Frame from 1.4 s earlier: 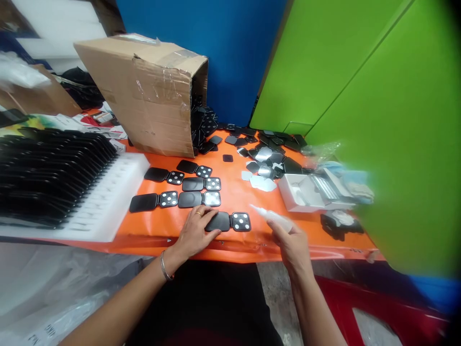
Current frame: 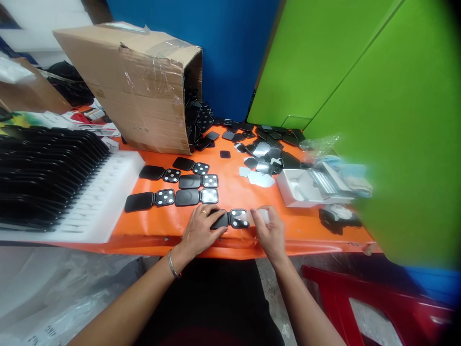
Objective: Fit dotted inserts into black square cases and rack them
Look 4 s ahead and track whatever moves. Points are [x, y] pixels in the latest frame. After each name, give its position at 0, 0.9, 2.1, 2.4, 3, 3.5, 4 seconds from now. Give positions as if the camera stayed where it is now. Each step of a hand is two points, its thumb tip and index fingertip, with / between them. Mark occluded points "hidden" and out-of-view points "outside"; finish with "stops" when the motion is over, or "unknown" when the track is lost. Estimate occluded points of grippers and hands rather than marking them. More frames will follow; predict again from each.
small white glue bottle: [256, 217] [257, 217] [259, 217] [257, 216] [274, 215] [267, 216] [271, 210]
right hand: [253, 210]/[256, 215] [252, 210]/[254, 215] [252, 210]/[256, 215] [251, 211]/[253, 214] [275, 206]/[276, 214] [266, 208]/[268, 215] [269, 201]/[271, 210]

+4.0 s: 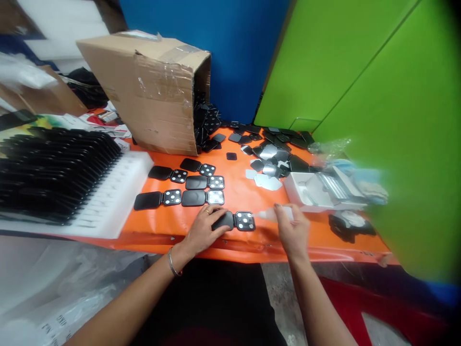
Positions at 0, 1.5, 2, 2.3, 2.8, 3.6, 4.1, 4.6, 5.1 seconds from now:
small white glue bottle: [277, 213] [234, 187] [239, 181] [233, 170] [231, 170] [227, 173] [183, 179] [179, 183] [178, 188]
left hand: [227, 224]/[229, 209] [197, 204]/[198, 193] [197, 204]/[197, 192] [198, 204]/[197, 191] [197, 204]/[197, 191] [192, 204]/[192, 189] [154, 206]/[155, 195] stops
right hand: [276, 204]/[277, 213] [231, 180]/[236, 188] [235, 173]/[238, 181] [230, 163]/[235, 172] [228, 164]/[233, 170] [224, 164]/[229, 174] [177, 173]/[183, 179] [174, 176]/[182, 182] [173, 181]/[182, 187]

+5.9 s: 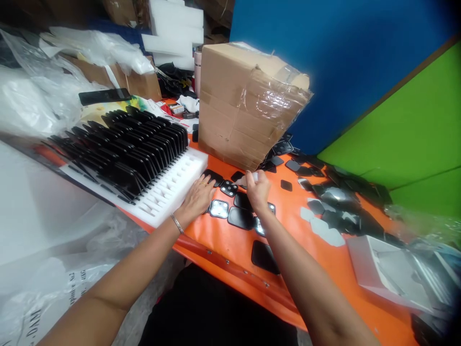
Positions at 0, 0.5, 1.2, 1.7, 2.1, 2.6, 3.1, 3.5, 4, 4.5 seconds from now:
small white glue bottle: [248, 179] [248, 180] [255, 183] [283, 183] [284, 185] [282, 188] [285, 191] [339, 239] [435, 336] [414, 316]
left hand: [214, 188]/[215, 180] [214, 189]/[215, 182] [215, 189]/[215, 181] [215, 189]/[215, 181] [215, 189]/[215, 181] [215, 189]/[215, 181] [214, 189]/[214, 181] [215, 188]/[213, 180] [228, 208]/[225, 193] [224, 234]/[221, 224]
right hand: [249, 171]/[252, 180] [248, 172]/[251, 181] [257, 174]/[259, 183] [284, 175]/[289, 186] [284, 178]/[288, 187] [284, 180]/[286, 188] [288, 183]/[289, 191] [350, 243]/[345, 239] [421, 329]/[425, 325] [412, 324]/[442, 335]

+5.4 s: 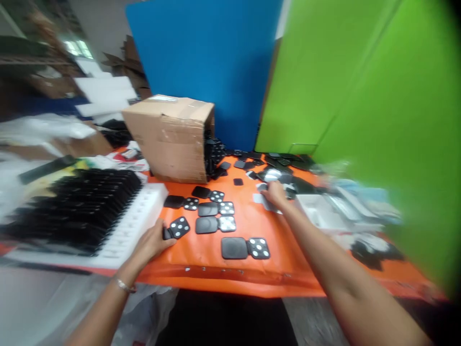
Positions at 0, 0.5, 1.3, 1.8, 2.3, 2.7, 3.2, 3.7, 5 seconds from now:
black hinged two-panel case: [170, 232] [178, 258] [191, 254] [210, 259] [216, 270] stops
black square insert: hidden [262, 188] [264, 192] [247, 216] [223, 252] [223, 253] [225, 253] [225, 256] [223, 251]
left hand: [175, 237]/[168, 229] [186, 252]/[187, 242] [197, 246]/[200, 244] [214, 254]/[216, 243] [222, 266]/[225, 253] [222, 266]/[225, 255] [222, 269]/[226, 257] [218, 252]/[226, 254] [228, 271]/[228, 257]
right hand: [265, 191]/[266, 189] [260, 190]/[267, 191] [268, 193]/[266, 190] [251, 215]/[251, 215] [225, 239]/[231, 244] [224, 242]/[231, 246] [226, 242]/[231, 249] [228, 244]/[231, 250] [217, 250]/[221, 252]

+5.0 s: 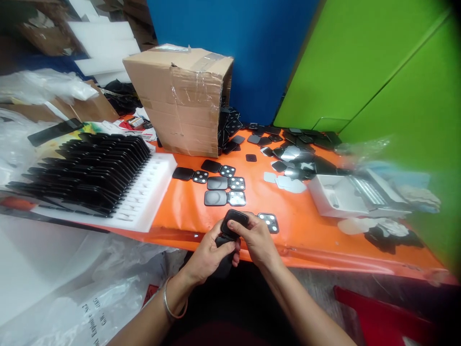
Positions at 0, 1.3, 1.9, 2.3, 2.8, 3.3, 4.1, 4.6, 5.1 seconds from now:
black hinged two-panel case: [228, 241] [216, 234] [219, 242] [209, 224] [217, 264] [214, 263] [217, 259] [219, 253] [199, 229]
black square insert: [235, 224] [218, 253] [219, 262] [219, 238] [228, 246] [225, 242] [227, 241] [231, 243] [208, 244]
left hand: [240, 242]/[240, 229] [210, 199]/[229, 207] [218, 205]/[240, 214] [198, 196]/[213, 198] [224, 251]/[239, 268] [217, 231]/[231, 254] [219, 226]/[234, 249] [219, 232]/[230, 251] [195, 205]/[201, 200]
right hand: [229, 223]/[232, 225] [217, 246]/[217, 252] [218, 249]/[213, 245] [218, 234]/[215, 236] [231, 240]/[228, 245] [233, 238]/[222, 231] [220, 225]/[228, 235] [232, 237]/[233, 248] [210, 243]/[208, 250]

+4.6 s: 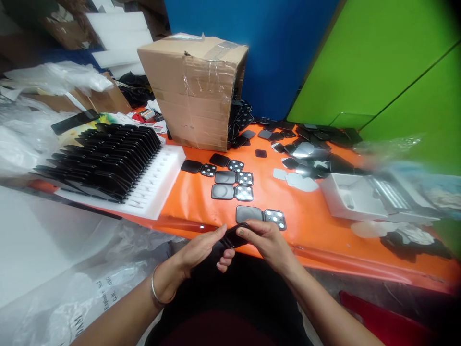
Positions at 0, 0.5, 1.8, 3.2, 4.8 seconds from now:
black hinged two-panel case: [225, 244] [206, 220] [214, 254] [227, 280] [231, 280]
black square insert: [237, 235] [214, 234] [214, 274] [234, 254] [237, 255]
left hand: [226, 224]/[236, 243] [203, 196]/[209, 192] [212, 212]/[233, 225] [227, 248]/[239, 282] [237, 253]/[240, 267]
right hand: [238, 229]/[239, 240] [216, 233]/[214, 240] [214, 263]/[215, 287] [242, 251]/[234, 243] [235, 244]/[245, 236]

